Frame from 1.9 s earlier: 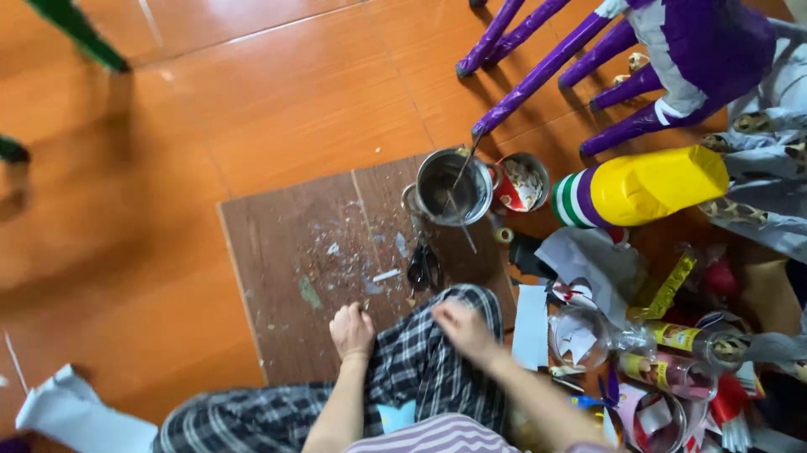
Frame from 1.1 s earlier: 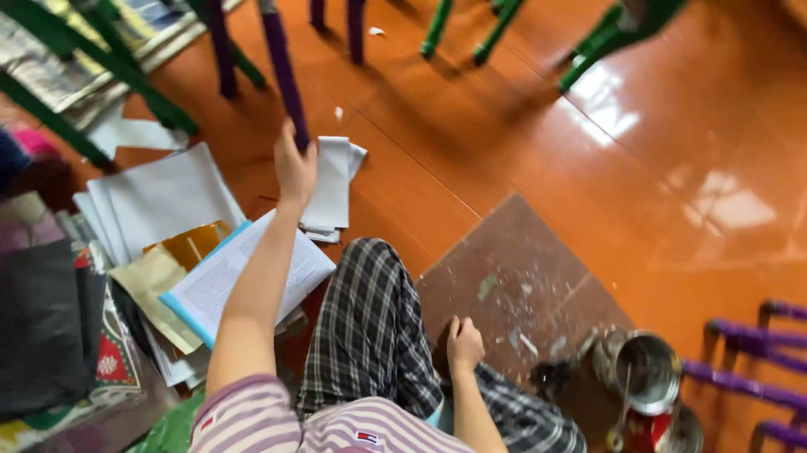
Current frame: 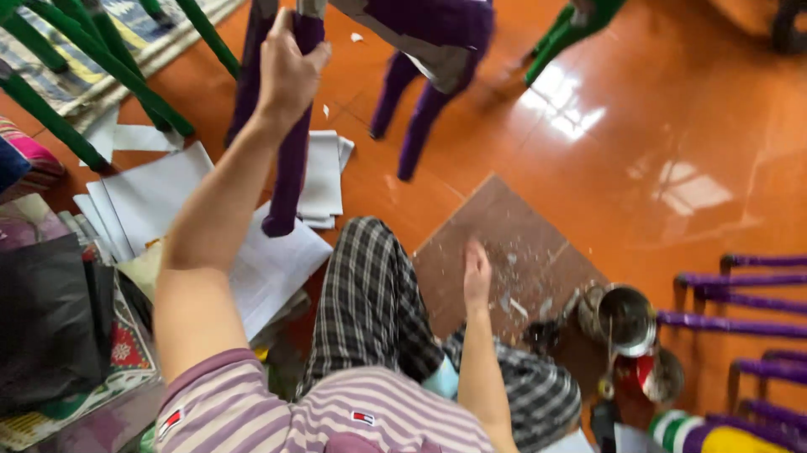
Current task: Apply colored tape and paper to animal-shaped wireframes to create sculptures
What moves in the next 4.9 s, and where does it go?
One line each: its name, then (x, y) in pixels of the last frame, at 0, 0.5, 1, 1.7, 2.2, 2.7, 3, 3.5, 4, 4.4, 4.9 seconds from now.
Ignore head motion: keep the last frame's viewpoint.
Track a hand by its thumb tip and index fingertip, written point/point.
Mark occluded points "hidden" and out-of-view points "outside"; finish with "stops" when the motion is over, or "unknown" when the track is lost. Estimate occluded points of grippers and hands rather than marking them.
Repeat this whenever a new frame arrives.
purple and grey animal sculpture: (397, 31) (517, 178) (499, 186) (523, 197) stops
printed booklet with blue cover: (271, 271) (271, 271) (271, 271) (261, 269) (345, 279) (363, 328) (369, 329) (370, 333) (333, 273) (221, 287) (221, 287)
printed paper page: hidden hidden hidden hidden hidden (382, 324) (400, 330) (409, 345) (375, 375) (410, 325) (415, 315)
left hand: (326, 43)/(310, 37) (439, 137)/(435, 109) (277, 202)/(275, 192) (220, 272)/(207, 268) (277, 281)/(261, 263) (313, 293)/(311, 293) (308, 290)/(310, 295) (327, 297)/(324, 306) (262, 273)/(262, 280) (209, 288)/(193, 275) (395, 295)/(388, 285)
right hand: (472, 252)/(471, 241) (450, 310)/(462, 297) (507, 265)/(497, 263) (459, 329)/(459, 336) (368, 366)/(380, 319) (365, 321)/(366, 305) (344, 344)/(352, 334) (349, 354)/(332, 334) (397, 398)/(377, 383) (440, 320)/(435, 316) (461, 321)/(485, 316)

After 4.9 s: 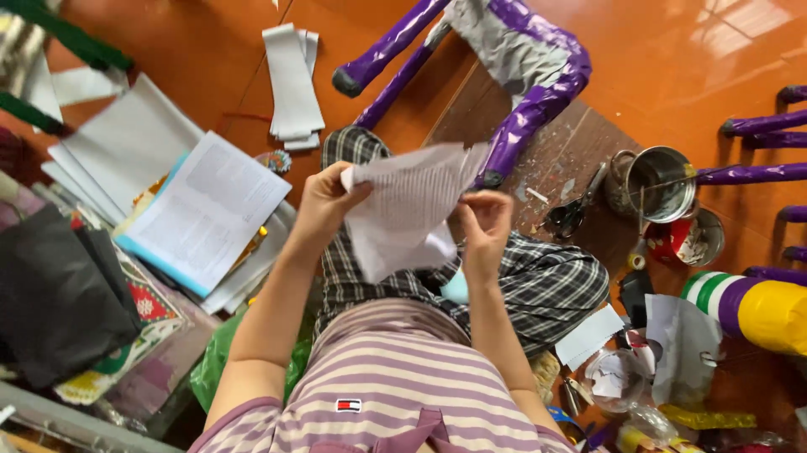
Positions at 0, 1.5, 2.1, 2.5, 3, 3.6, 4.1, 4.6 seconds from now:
printed paper page: (406, 208) (389, 233) (441, 264) (383, 190) (466, 280) (437, 228) (448, 203) (442, 204)
left hand: (379, 190)/(369, 180) (379, 186)/(395, 173) (470, 233)/(479, 214) (346, 144)/(349, 139) (407, 179)/(412, 160) (455, 196)/(460, 176) (424, 222)/(429, 152) (427, 209)/(436, 182)
right hand: (458, 205)/(484, 194) (520, 241)/(515, 244) (499, 200)/(492, 211) (497, 221)/(496, 229) (494, 241)/(493, 240) (474, 215)/(485, 171) (444, 222)/(449, 199) (447, 215)/(452, 203)

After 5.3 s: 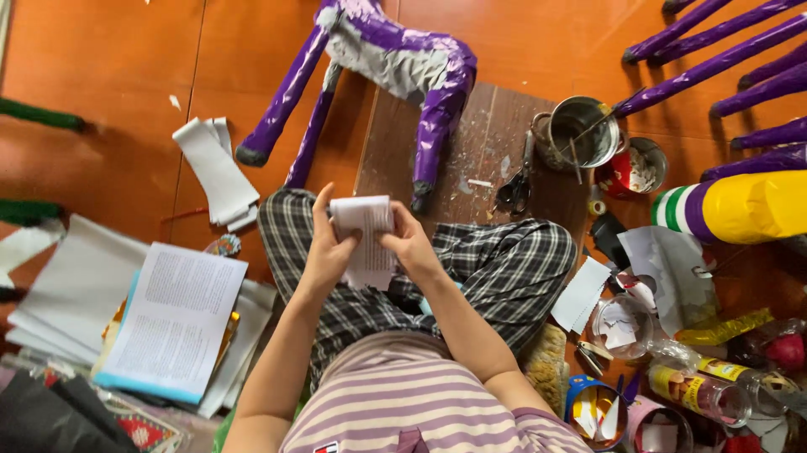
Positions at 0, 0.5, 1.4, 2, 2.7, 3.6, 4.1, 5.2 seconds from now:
purple and grey animal sculpture: (393, 57) (393, 57) (393, 57) (388, 49) (338, 122) (348, 137) (344, 134) (406, 173)
printed paper page: (364, 237) (374, 232) (353, 216) (348, 217) (337, 231) (411, 201) hidden hidden
left hand: (363, 238)/(338, 188) (370, 223)/(365, 204) (349, 216)/(357, 205) (344, 222)/(345, 199) (339, 238)/(332, 219) (408, 207)/(417, 200) (417, 197)/(420, 194) (367, 215)/(353, 192)
right hand: (372, 237)/(376, 209) (386, 216)/(375, 207) (369, 213)/(350, 212) (420, 179)/(413, 145) (479, 206)/(484, 181) (476, 221)/(481, 193) (480, 227)/(483, 195) (567, 201)/(555, 172)

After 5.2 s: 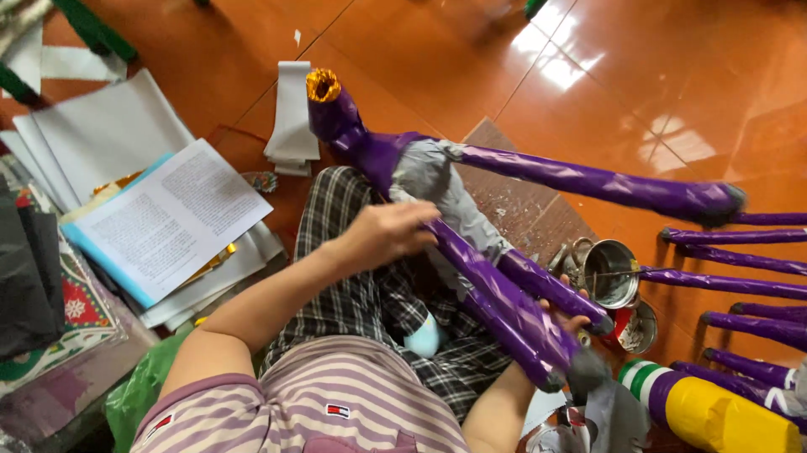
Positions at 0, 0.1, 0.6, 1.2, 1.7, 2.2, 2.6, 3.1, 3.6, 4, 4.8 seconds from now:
purple and grey animal sculpture: (448, 214) (444, 207) (442, 205) (441, 205) (444, 200) (425, 56) (404, 63) stops
white-backed purple paper strip: (529, 408) (529, 408) (529, 408) (529, 408) (529, 408) (529, 408) (529, 408) (529, 408) (530, 419) (545, 378) (448, 256)
left hand: (432, 234)/(433, 209) (383, 185)/(385, 173) (330, 78)/(332, 78) (312, 82)/(318, 75) (398, 237)/(420, 191) (357, 197)/(351, 182) (399, 248)/(405, 244) (431, 278)/(435, 274) (426, 280)/(429, 274) (465, 295)/(490, 282) (446, 256)/(448, 250)
right hand: (579, 319)/(579, 289) (583, 323)/(583, 292) (578, 326)/(580, 296) (577, 323)/(577, 293) (582, 322)/(582, 293) (483, 185)/(508, 156) (457, 225)/(473, 202) (521, 436)/(517, 434) (511, 428)/(515, 437) (543, 380)/(541, 378) (586, 290)/(591, 283)

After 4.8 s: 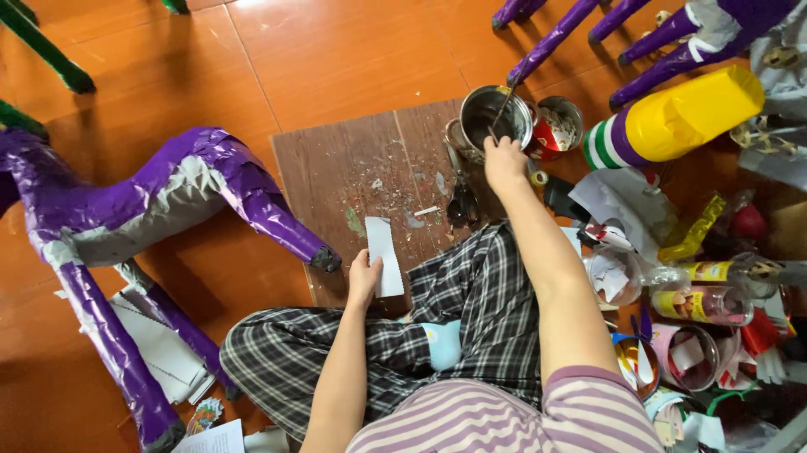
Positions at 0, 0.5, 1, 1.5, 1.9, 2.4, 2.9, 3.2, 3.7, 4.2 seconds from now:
white-backed purple paper strip: (383, 255) (377, 252) (372, 245) (373, 247) (372, 243) (367, 240) stops
thin wooden glue stick: (492, 133) (495, 139) (470, 147) (466, 141) (407, 223) (390, 248) (358, 231) (391, 273) (406, 279) (365, 227)
right hand: (492, 150)/(488, 139) (502, 165)/(500, 159) (477, 174)/(469, 175) (467, 177)/(472, 175) (435, 249)/(429, 253) (421, 271)/(406, 258) (393, 257)/(380, 243) (422, 294)/(411, 284) (440, 306)/(426, 293) (394, 256)/(380, 239)

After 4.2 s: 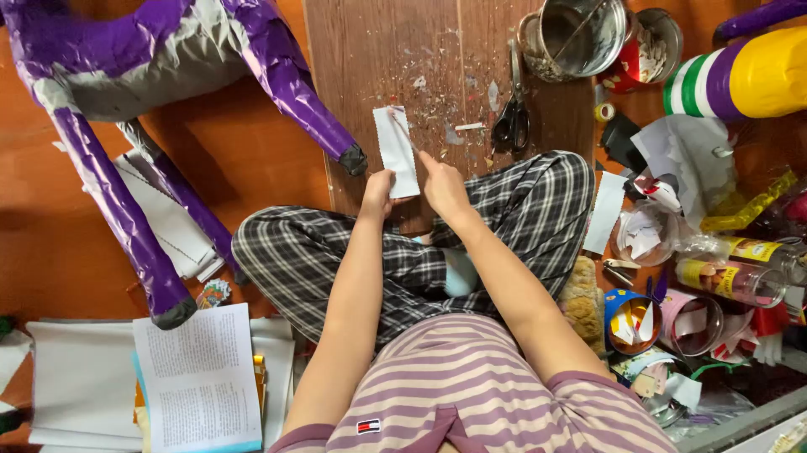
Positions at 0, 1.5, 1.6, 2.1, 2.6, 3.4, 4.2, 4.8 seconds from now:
purple and grey animal sculpture: (139, 57) (139, 57) (139, 57) (139, 57) (139, 57) (139, 57) (96, 65) outside
white-backed purple paper strip: (396, 151) (400, 146) (397, 144) (400, 149) (420, 154) (439, 163) (459, 214) (492, 265)
thin wooden glue stick: (407, 136) (431, 208) (425, 210) (584, 66) (585, 81) stops
left hand: (400, 168)/(396, 171) (399, 168)/(393, 168) (400, 169)/(393, 166) (404, 168)/(397, 165) (424, 173)/(421, 172) (421, 182)/(424, 172) (278, 109)/(288, 106) (34, 214)/(66, 190)
right hand: (431, 175)/(418, 154) (458, 232)/(453, 227) (452, 233)/(446, 230) (584, 105)/(581, 98) (445, 198)/(433, 194) (457, 199)/(449, 203) (476, 206)/(468, 206) (504, 251)/(494, 250)

